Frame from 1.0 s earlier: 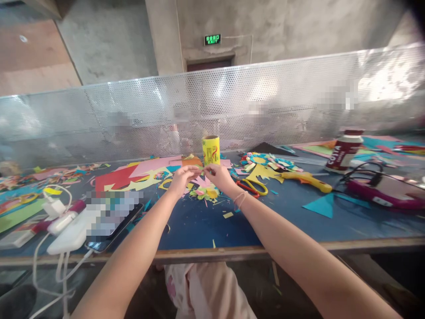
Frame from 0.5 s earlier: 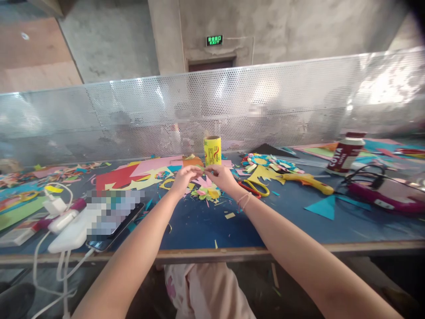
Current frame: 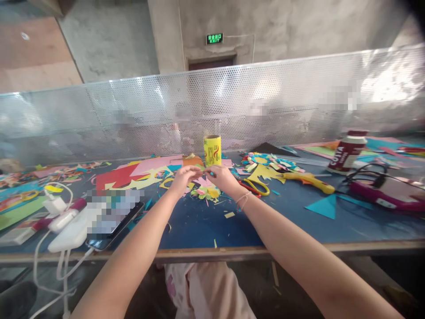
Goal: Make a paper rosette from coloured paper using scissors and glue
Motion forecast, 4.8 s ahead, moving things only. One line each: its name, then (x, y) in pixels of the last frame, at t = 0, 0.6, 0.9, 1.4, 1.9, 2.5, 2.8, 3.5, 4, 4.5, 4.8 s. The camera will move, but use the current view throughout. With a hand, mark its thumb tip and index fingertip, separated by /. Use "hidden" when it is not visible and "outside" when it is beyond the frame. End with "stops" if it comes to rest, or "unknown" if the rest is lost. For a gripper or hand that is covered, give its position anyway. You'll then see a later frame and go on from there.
left hand: (196, 172)/(199, 170) (199, 174)/(203, 170) (199, 182)/(208, 177) (204, 187)/(213, 185) (203, 186)/(212, 185) (205, 186)/(212, 186) (205, 186)/(211, 186) (203, 184)/(207, 184) (200, 171)/(196, 158) (200, 175)/(199, 177) (191, 175)/(190, 177)
right hand: (206, 172)/(203, 175) (212, 170)/(208, 171) (213, 167)/(210, 168) (214, 167)/(217, 173) (215, 166)/(220, 172) (217, 166)/(223, 172) (217, 166)/(222, 171) (221, 163)/(224, 168) (220, 154)/(202, 162) (215, 159)/(198, 174) (219, 155)/(204, 170)

